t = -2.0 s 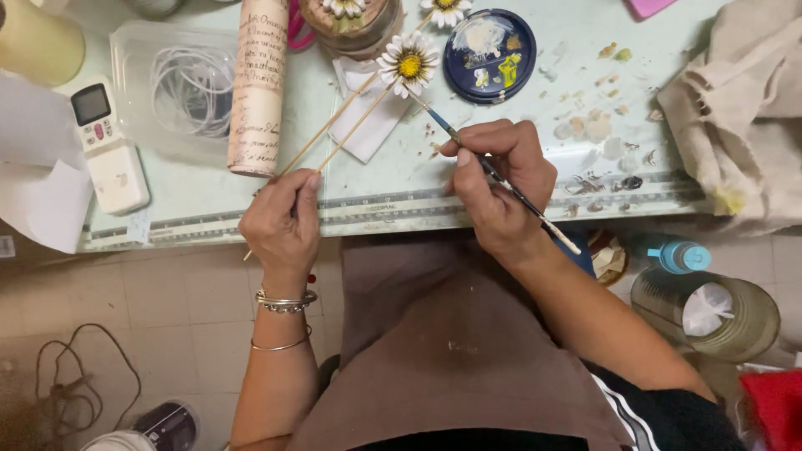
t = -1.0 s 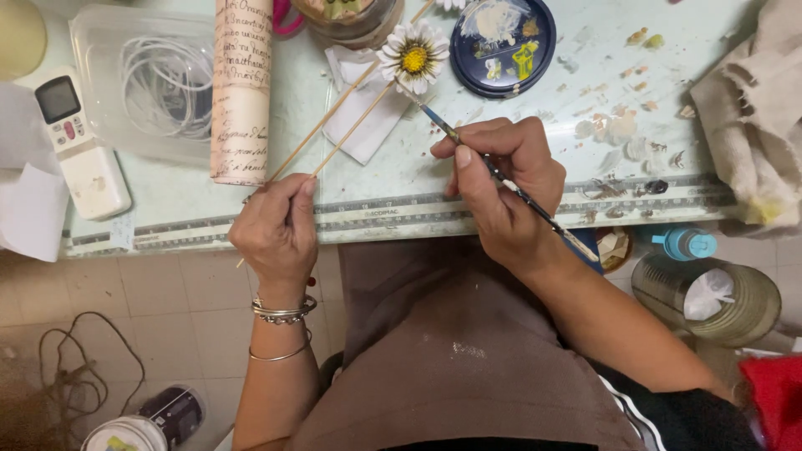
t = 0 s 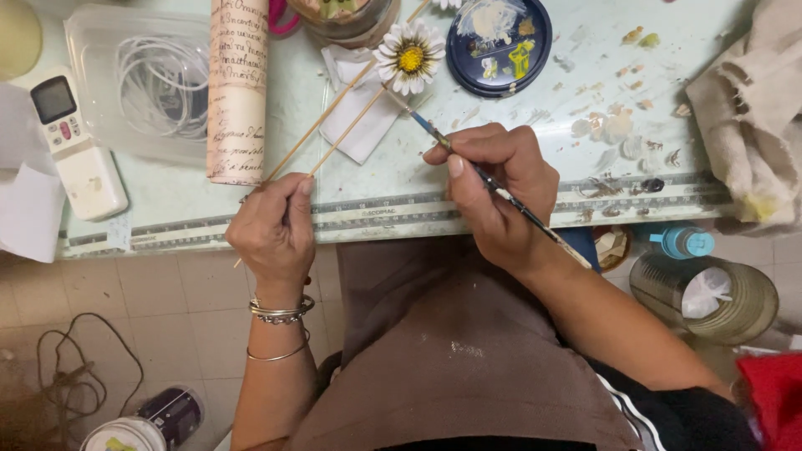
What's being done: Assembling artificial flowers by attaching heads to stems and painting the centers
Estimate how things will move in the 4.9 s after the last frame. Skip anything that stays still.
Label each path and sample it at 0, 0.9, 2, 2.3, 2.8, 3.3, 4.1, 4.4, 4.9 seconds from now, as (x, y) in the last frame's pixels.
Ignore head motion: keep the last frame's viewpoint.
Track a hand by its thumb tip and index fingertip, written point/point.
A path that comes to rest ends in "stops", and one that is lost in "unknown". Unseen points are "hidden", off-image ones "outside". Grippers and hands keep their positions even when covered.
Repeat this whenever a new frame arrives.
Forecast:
thin paintbrush with dark handle: (494, 185) (498, 171) (493, 169) (495, 168) (495, 171) (487, 174) (607, 144) (596, 138) (593, 141)
right hand: (455, 160)/(459, 155) (470, 144)/(474, 139) (467, 142)/(467, 136) (474, 142)/(471, 134) (473, 145)/(470, 136) (464, 144)/(462, 135) (575, 113)/(567, 120) (564, 116)/(560, 116) (564, 118)/(556, 119)

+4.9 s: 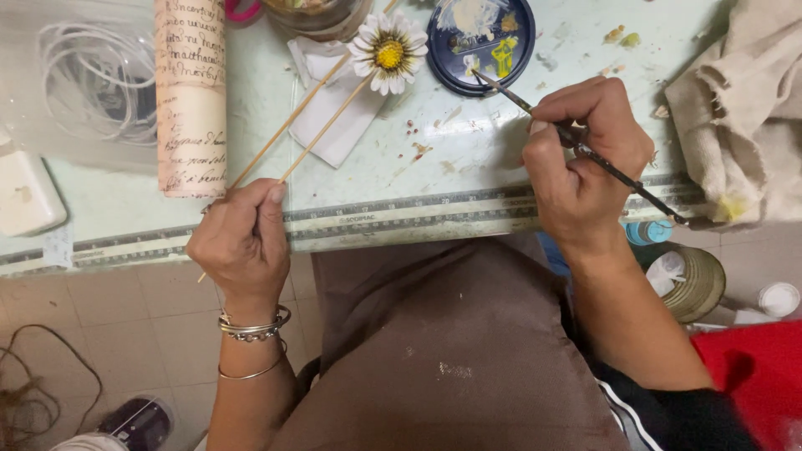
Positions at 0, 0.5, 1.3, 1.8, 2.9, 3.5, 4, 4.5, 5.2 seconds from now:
thin paintbrush with dark handle: (581, 148) (590, 157) (472, 174) (472, 170) (475, 176) (472, 178) (479, 178) stops
right hand: (552, 123)/(544, 124) (560, 129)/(554, 130) (458, 154)/(454, 153) (462, 150)/(457, 147) (461, 154)/(455, 154) (462, 159)/(455, 160) (468, 156)/(461, 156) (467, 157)/(463, 156) (471, 162)/(478, 161)

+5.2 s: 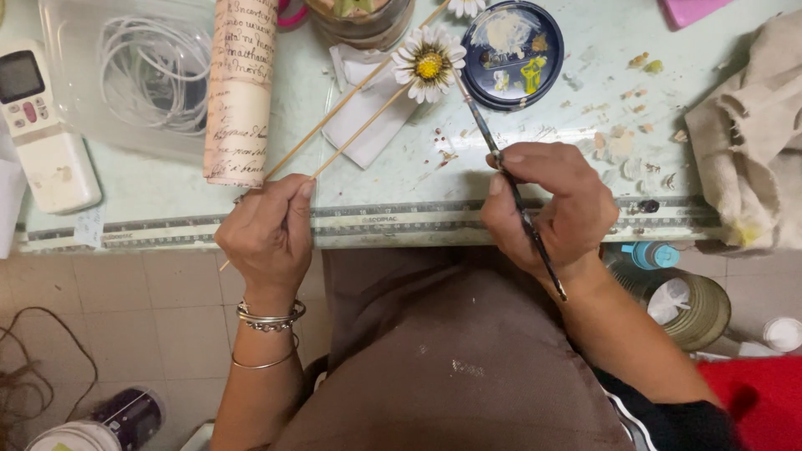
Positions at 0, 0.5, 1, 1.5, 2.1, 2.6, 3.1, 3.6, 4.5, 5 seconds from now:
thin paintbrush with dark handle: (511, 185) (517, 189) (669, 125) (627, 150) (606, 166) (634, 168) (637, 197) (573, 199) (568, 196) (565, 193)
white artificial daisy on wooden stem: (429, 66) (428, 66) (437, 110) (425, 106) stops
white artificial daisy on wooden stem: (467, 5) (467, 5) (467, 5) (467, 5) (482, 18) (496, 9) (471, 90) (466, 80) stops
left hand: (302, 184)/(305, 181) (303, 182)/(303, 181) (309, 205)/(316, 189) (312, 188)/(334, 167) (324, 117)/(329, 96) (329, 115)/(335, 103) (298, 179)/(322, 164) (292, 172)/(316, 159) (303, 170)/(319, 161) (304, 170)/(320, 161)
right hand: (499, 169)/(507, 169) (510, 177)/(509, 171) (671, 135)/(682, 130) (617, 135)/(628, 136) (605, 159)/(615, 156) (646, 184)/(676, 187) (645, 213)/(674, 210) (566, 204)/(576, 202) (553, 194)/(562, 196) (550, 193)/(557, 195)

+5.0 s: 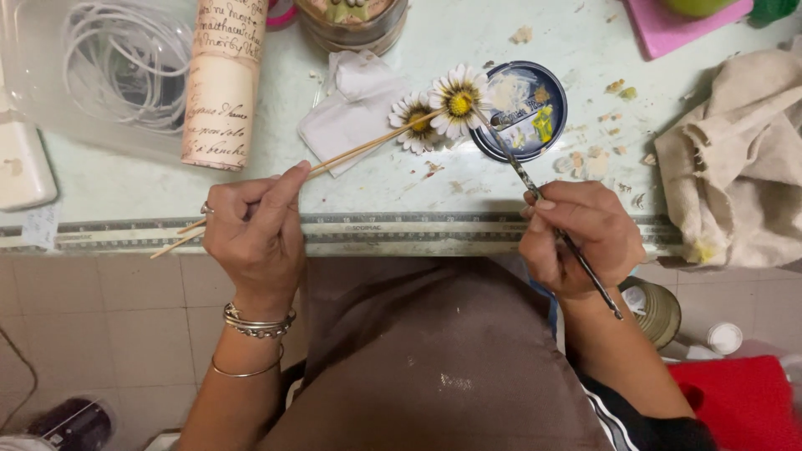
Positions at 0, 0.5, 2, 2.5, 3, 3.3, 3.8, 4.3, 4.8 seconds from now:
thin paintbrush with dark handle: (548, 212) (570, 221) (577, 234) (546, 222) (534, 217) (538, 217) (539, 218) (547, 222) (550, 206)
right hand: (533, 211)/(540, 213) (562, 224)/(567, 228) (576, 228)/(568, 229) (543, 232)/(545, 222) (543, 212)/(541, 212) (535, 214)/(542, 212) (531, 227)/(529, 224) (539, 233)/(541, 240) (540, 214)/(544, 218)

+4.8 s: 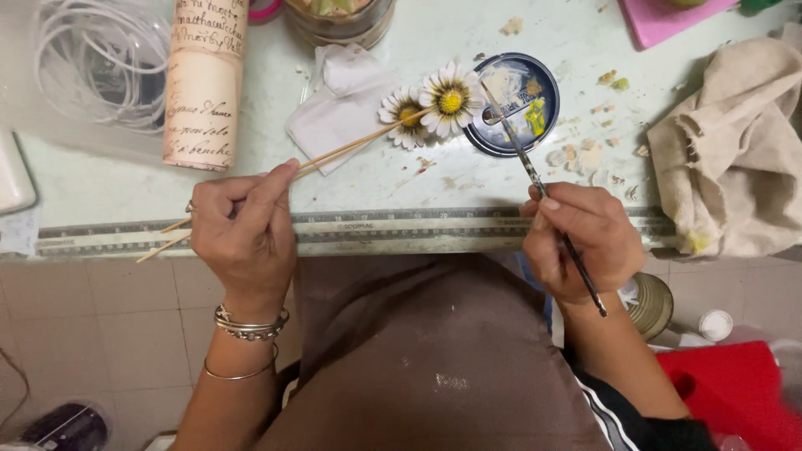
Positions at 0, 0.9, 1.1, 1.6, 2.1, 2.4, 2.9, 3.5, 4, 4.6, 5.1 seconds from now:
thin paintbrush with dark handle: (544, 199) (634, 183) (642, 212) (616, 207) (565, 244) (548, 253) (544, 256) (531, 251) (527, 251) (527, 248) (516, 253)
white artificial daisy on wooden stem: (451, 100) (458, 159) (446, 156) stops
left hand: (277, 170)/(292, 165) (292, 194)/(296, 181) (284, 192)/(291, 182) (286, 193)/(291, 183) (288, 193)/(295, 183) (286, 191)/(294, 185) stops
right hand: (533, 208)/(538, 211) (646, 192)/(663, 186) (632, 195)/(626, 200) (608, 196)/(600, 200) (546, 240)/(548, 239) (528, 247)/(533, 244) (522, 247)/(523, 245) (517, 253)/(520, 241) (514, 253)/(516, 237) (513, 242)/(510, 229) (504, 255)/(507, 234)

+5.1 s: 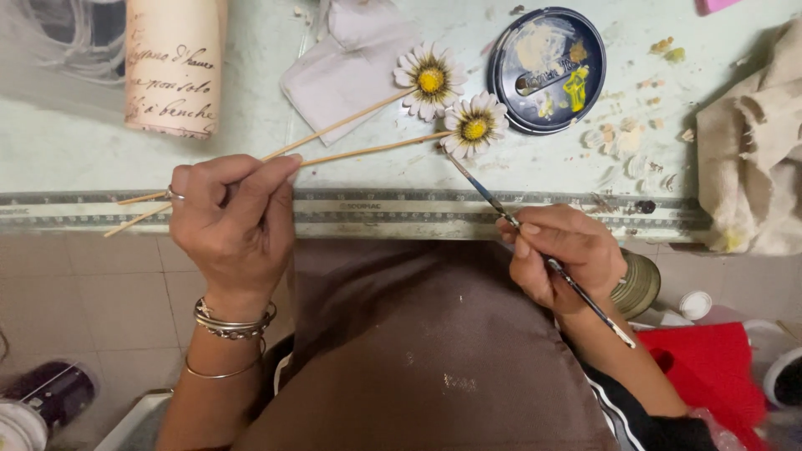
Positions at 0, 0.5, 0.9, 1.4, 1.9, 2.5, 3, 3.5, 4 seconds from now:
thin paintbrush with dark handle: (538, 247) (542, 245) (557, 254) (549, 254) (557, 258) (649, 220) (639, 217) stops
left hand: (279, 163)/(293, 160) (279, 164)/(292, 160) (285, 166)/(292, 160) (284, 166)/(292, 161) (285, 167)/(292, 160) (290, 164)/(292, 155) (302, 163)/(293, 152) (360, 149)/(350, 152) (338, 170)/(347, 167)
right hand: (524, 247)/(530, 225) (525, 246)/(533, 230) (537, 254)/(547, 240) (535, 253)/(538, 241) (539, 251)/(544, 246) (643, 206)/(632, 204) (629, 204)/(637, 200) (622, 200)/(627, 199) (633, 216)/(634, 207)

